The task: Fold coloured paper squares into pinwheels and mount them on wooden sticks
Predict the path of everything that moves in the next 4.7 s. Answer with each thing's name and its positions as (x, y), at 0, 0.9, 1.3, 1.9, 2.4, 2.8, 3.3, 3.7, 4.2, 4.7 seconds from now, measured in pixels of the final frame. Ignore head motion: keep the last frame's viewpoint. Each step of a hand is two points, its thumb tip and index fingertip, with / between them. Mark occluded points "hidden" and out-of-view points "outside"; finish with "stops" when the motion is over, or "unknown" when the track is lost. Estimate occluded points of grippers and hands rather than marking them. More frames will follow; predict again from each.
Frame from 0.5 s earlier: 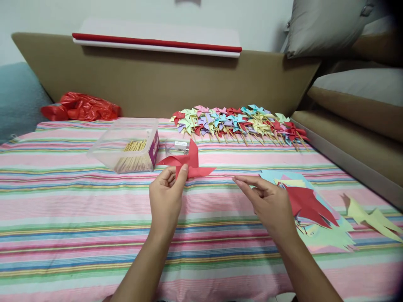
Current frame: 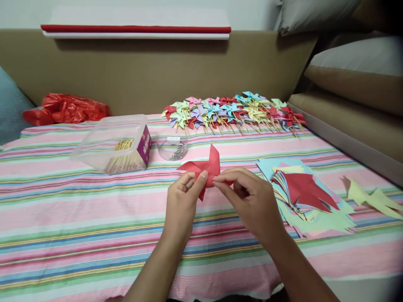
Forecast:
red paper pinwheel: (207, 172) (215, 174) (216, 175) (217, 175) (221, 177) (222, 178) (223, 180) (224, 182) (220, 190) (220, 188)
left hand: (208, 173)/(206, 185) (216, 177)/(202, 195) (217, 177)/(202, 197) (218, 178)/(215, 192) (221, 183)/(221, 188) (223, 182)/(222, 186) (219, 188)/(224, 180) (213, 189)/(220, 182) (204, 192)/(219, 187) (208, 188)/(217, 184)
right hand: (218, 182)/(215, 183) (221, 180)/(217, 182) (221, 180)/(218, 182) (222, 180)/(220, 184) (225, 182)/(224, 184) (228, 179)/(237, 163) (225, 182)/(218, 173) (224, 182)/(222, 178) (228, 184)/(223, 185) (226, 184)/(222, 184)

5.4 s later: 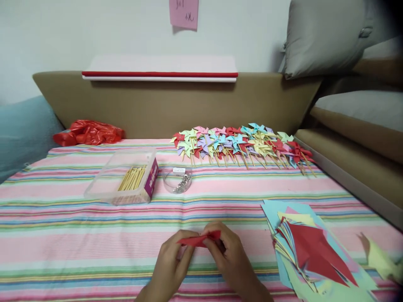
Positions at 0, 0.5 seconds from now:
red paper pinwheel: (201, 240) (221, 270)
left hand: (193, 242)/(202, 237) (196, 275)/(215, 271)
right hand: (206, 236)/(203, 240) (226, 271)/(222, 253)

